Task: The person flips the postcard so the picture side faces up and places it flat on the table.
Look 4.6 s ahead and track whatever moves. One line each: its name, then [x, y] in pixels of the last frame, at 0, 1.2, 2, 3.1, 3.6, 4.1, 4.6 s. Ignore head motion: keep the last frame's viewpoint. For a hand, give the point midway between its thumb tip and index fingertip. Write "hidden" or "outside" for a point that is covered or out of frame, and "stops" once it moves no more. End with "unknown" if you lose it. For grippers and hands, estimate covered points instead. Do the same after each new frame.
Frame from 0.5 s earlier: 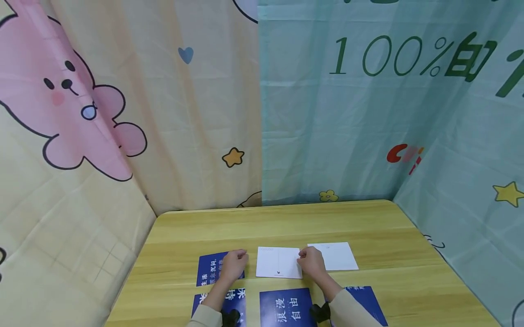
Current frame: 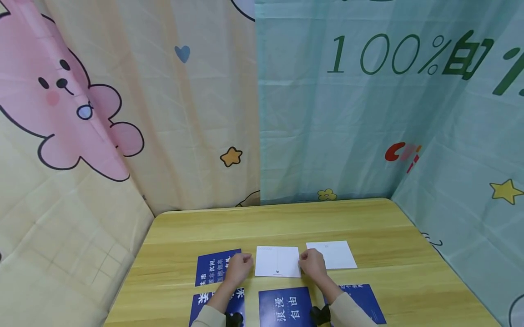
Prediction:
right hand: [299, 264] [299, 264] [296, 260] [295, 253] [297, 247] [299, 249] [299, 253]

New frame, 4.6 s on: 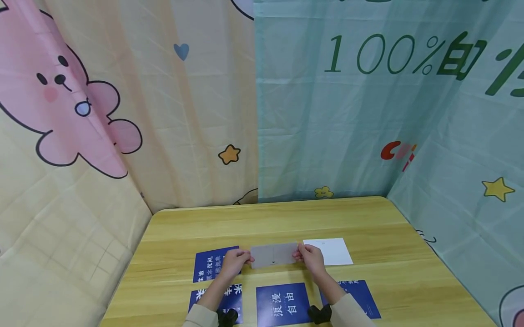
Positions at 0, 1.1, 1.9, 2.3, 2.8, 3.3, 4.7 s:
left hand: [249, 257] [251, 265] [251, 266] [251, 267] [251, 267] [251, 267] [274, 254]

